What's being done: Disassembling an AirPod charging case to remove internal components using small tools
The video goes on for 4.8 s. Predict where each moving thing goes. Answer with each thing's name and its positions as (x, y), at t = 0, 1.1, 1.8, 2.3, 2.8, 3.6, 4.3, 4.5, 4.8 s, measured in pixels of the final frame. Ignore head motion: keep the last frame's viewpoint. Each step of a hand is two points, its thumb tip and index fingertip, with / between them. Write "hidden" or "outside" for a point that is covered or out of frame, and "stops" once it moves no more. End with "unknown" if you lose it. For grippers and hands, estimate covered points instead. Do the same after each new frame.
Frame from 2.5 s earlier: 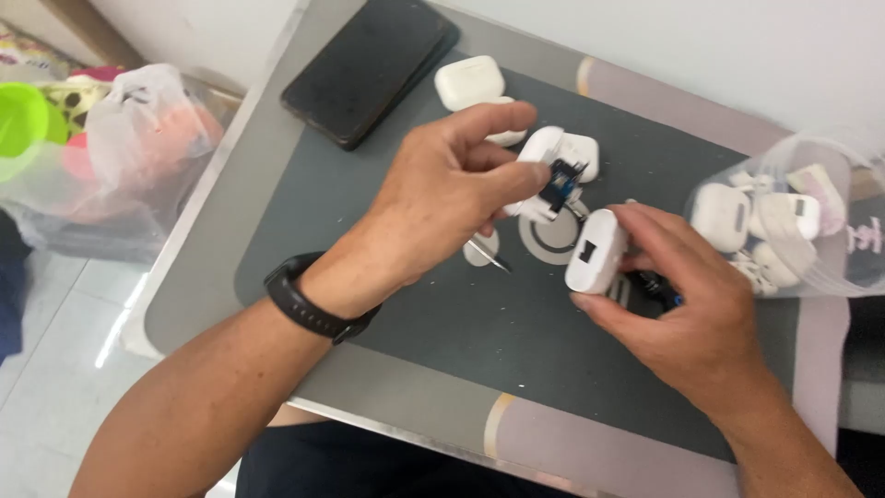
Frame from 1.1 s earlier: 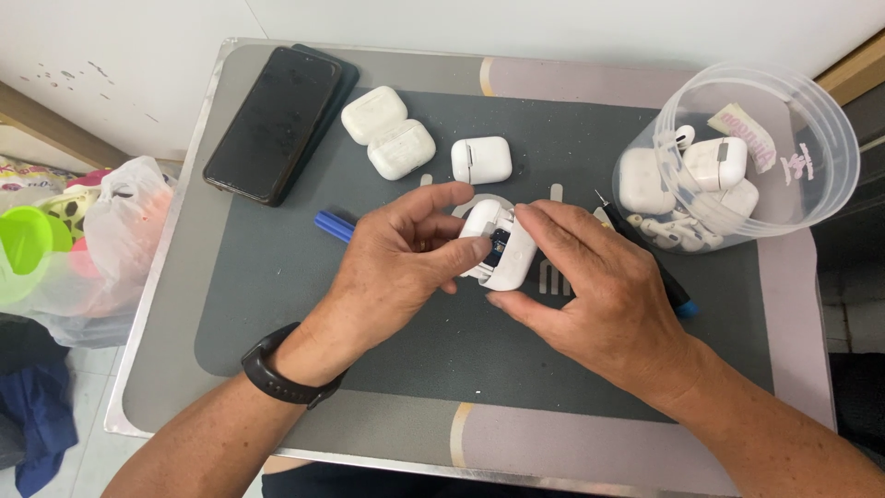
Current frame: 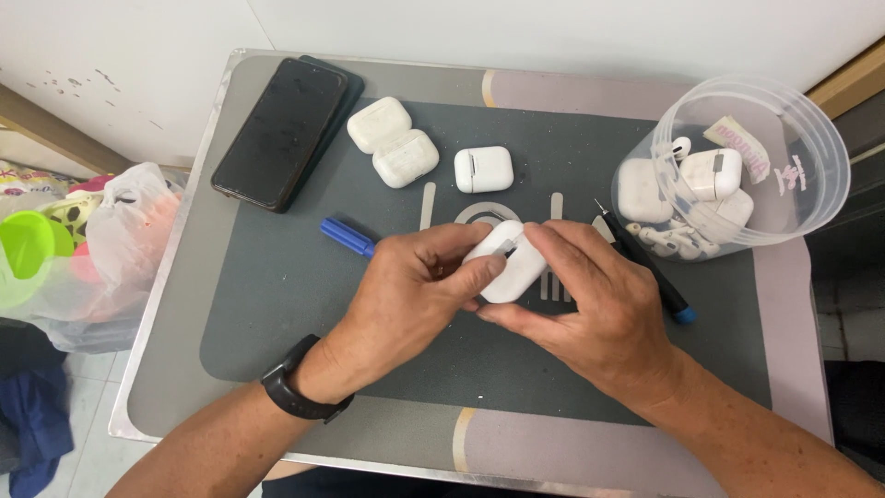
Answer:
white AirPods Pro case shell: (509, 266) (515, 289) (515, 295) (516, 308) (519, 271) (521, 247) (533, 295) stops
left hand: (497, 261)/(511, 241) (505, 328)/(514, 249) (512, 331)/(516, 257) (535, 356)/(519, 273) (500, 285)/(518, 261) (508, 271)/(519, 223) (522, 319)/(537, 248) (525, 315)/(532, 243) (529, 321)/(527, 249)
right hand: (472, 299)/(533, 231) (519, 299)/(527, 253) (524, 317)/(525, 255) (523, 332)/(489, 267) (518, 297)/(490, 270) (523, 274)/(504, 213) (533, 271)/(527, 223) (537, 248)/(554, 274) (536, 259)/(555, 289)

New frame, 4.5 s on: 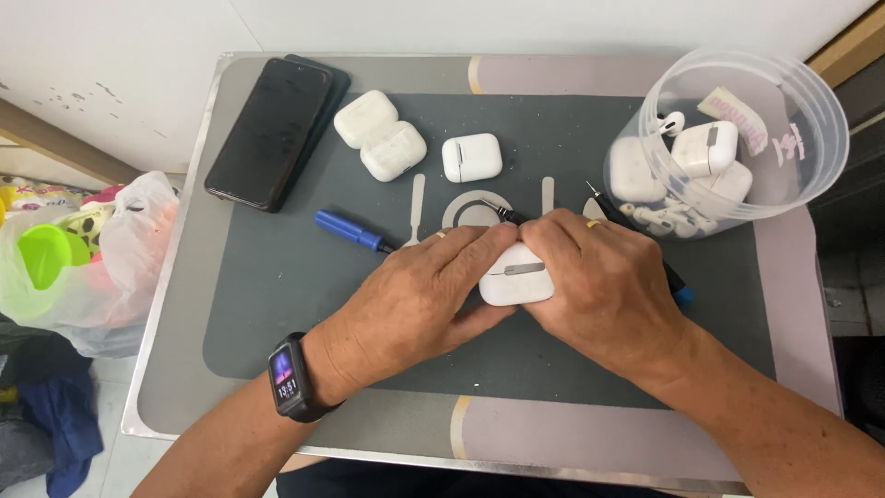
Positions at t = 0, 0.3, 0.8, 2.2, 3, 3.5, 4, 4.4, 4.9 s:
white AirPods Pro case shell: (517, 278) (519, 280) (509, 229) (485, 277) (494, 239) (501, 247) (493, 236) (501, 237) (485, 227)
left hand: (513, 299)/(514, 226) (518, 304)/(511, 233) (511, 259)/(480, 204) (469, 286)/(493, 228) (503, 244)/(508, 272) (516, 240)/(503, 294) (509, 234)/(498, 286) (507, 231)/(507, 277) (465, 208)/(475, 192)
right hand: (522, 232)/(540, 257) (524, 243)/(543, 271) (528, 258)/(527, 166) (489, 320)/(483, 304) (533, 227)/(486, 257) (539, 231)/(513, 269) (532, 217)/(501, 245) (528, 233)/(496, 235) (541, 202)/(502, 244)

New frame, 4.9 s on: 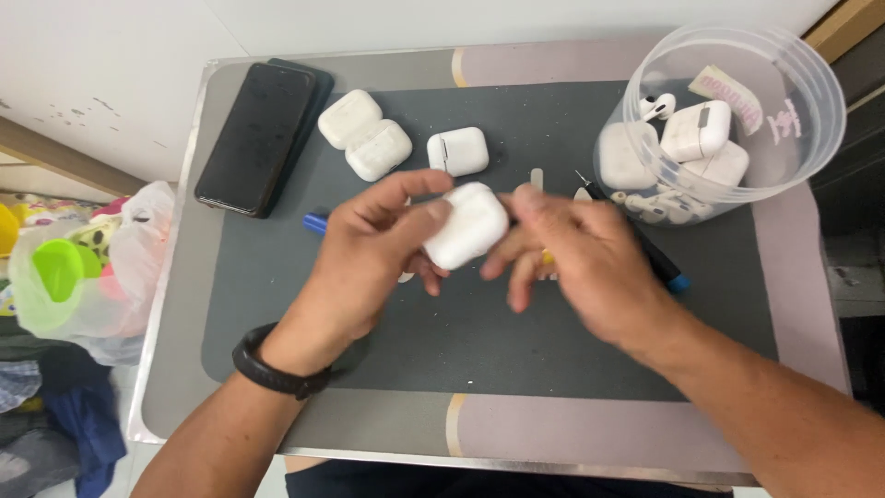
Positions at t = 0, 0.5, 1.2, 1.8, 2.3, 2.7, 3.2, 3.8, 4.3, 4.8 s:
white AirPods Pro case shell: (465, 225) (403, 199) (403, 188) (421, 222) (430, 234) (428, 228) (430, 229) (435, 225) (408, 218) (463, 246)
black and silver precision screwdriver: hidden (530, 232) (598, 228) (527, 306) (544, 290) (517, 301) (509, 311) (559, 275) (521, 258) (520, 302)
left hand: (442, 208)/(453, 190) (382, 173)/(411, 167) (378, 172)/(410, 156) (396, 186)/(441, 190) (418, 186)/(442, 227) (406, 185)/(442, 213) (409, 184)/(445, 213) (419, 179)/(451, 197) (390, 180)/(433, 189) (464, 258)/(468, 220)
right hand: (518, 197)/(484, 241) (555, 250)/(563, 207) (567, 216)/(573, 216) (477, 292)/(471, 268) (483, 275)/(478, 259) (462, 277)/(453, 261) (455, 291)/(451, 270) (487, 262)/(476, 254) (550, 223)/(500, 232) (476, 268)/(469, 261)

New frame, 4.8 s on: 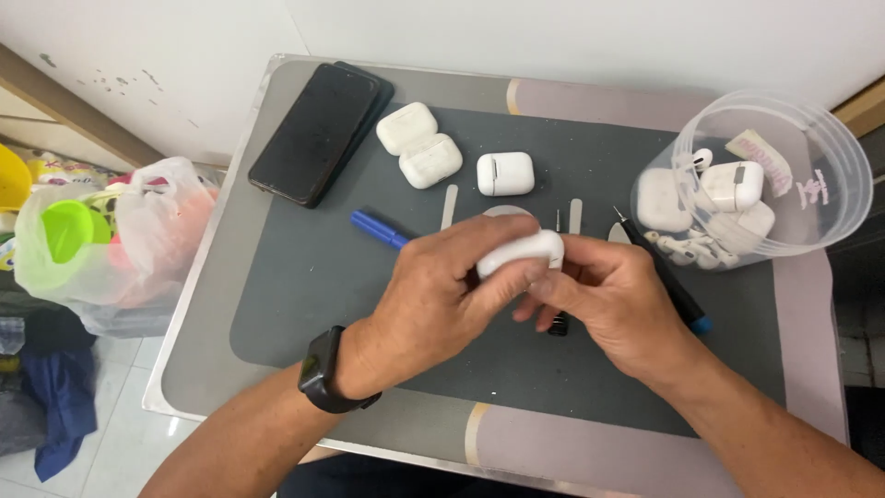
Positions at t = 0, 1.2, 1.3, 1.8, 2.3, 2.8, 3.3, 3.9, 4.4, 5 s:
white AirPods Pro case shell: (521, 256) (526, 265) (522, 256) (542, 244) (540, 246) (541, 242) (546, 234) (561, 239) (562, 234) (576, 234)
left hand: (532, 265)/(537, 231) (529, 252)/(531, 216) (517, 239)/(524, 205) (539, 243)/(531, 190) (539, 246)/(529, 290) (538, 251)/(532, 276) (526, 235)/(529, 278) (526, 251)/(538, 284) (526, 240)/(543, 283) (538, 256)/(570, 230)
right hand: (527, 279)/(515, 272) (564, 260)/(551, 292) (561, 245)/(509, 242) (550, 254)/(532, 248) (583, 230)/(551, 277) (577, 236)/(551, 264) (592, 235)/(539, 260) (564, 254)/(544, 248) (564, 239)/(544, 247) (619, 222)/(537, 234)

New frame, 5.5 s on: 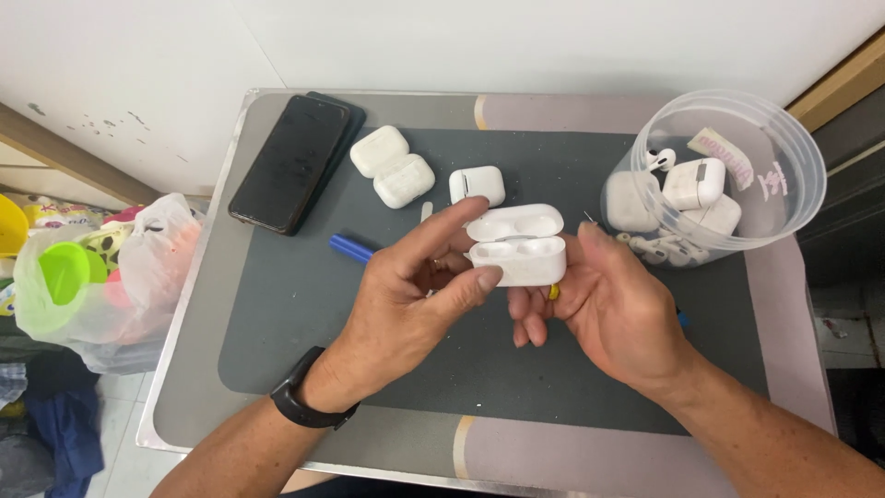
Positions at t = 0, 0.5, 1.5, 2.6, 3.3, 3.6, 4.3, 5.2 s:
white AirPods Pro case shell: (517, 248) (528, 261) (506, 273) (495, 271) (475, 285) (491, 279) (494, 266) (502, 291)
left hand: (487, 279)/(482, 204) (498, 295)/(495, 234) (484, 248)/(508, 258) (484, 284)/(490, 247) (429, 249)/(440, 232) (467, 284)/(467, 258) (472, 267)/(486, 232) (492, 315)/(496, 249)
right hand: (587, 228)/(499, 269) (526, 294)/(503, 267) (537, 231)/(501, 315) (504, 302)/(488, 270) (498, 319)/(482, 285) (508, 308)/(490, 279) (505, 298)/(495, 268) (521, 297)/(506, 293)

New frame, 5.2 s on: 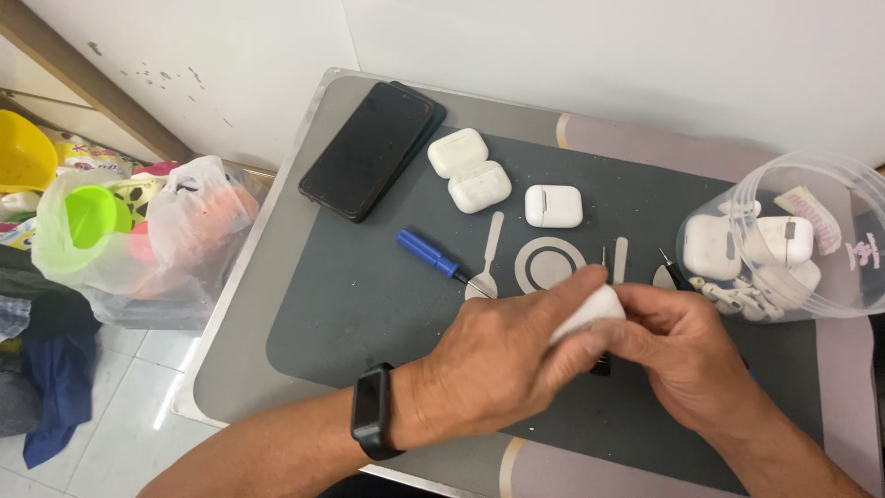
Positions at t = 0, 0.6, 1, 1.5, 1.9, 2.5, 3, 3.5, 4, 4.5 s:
white AirPods Pro case shell: (589, 315) (549, 320) (532, 345) (544, 310) (580, 300) (588, 320) (588, 322) (846, 203) (752, 234) (752, 234)
left hand: (598, 341)/(599, 272) (571, 333)/(577, 275) (539, 285)/(559, 300) (558, 322)/(554, 248) (586, 329)/(577, 228) (588, 343)/(585, 253) (590, 329)/(590, 252) (548, 299)/(529, 202) (477, 187)/(472, 157) (484, 219)/(492, 165)
right hand: (599, 323)/(577, 316) (586, 325)/(562, 299) (601, 371)/(584, 348) (586, 345)/(590, 285) (586, 345)/(609, 250) (604, 337)/(593, 274) (631, 316)/(596, 282) (832, 239)/outside outside (693, 327)/(667, 300)

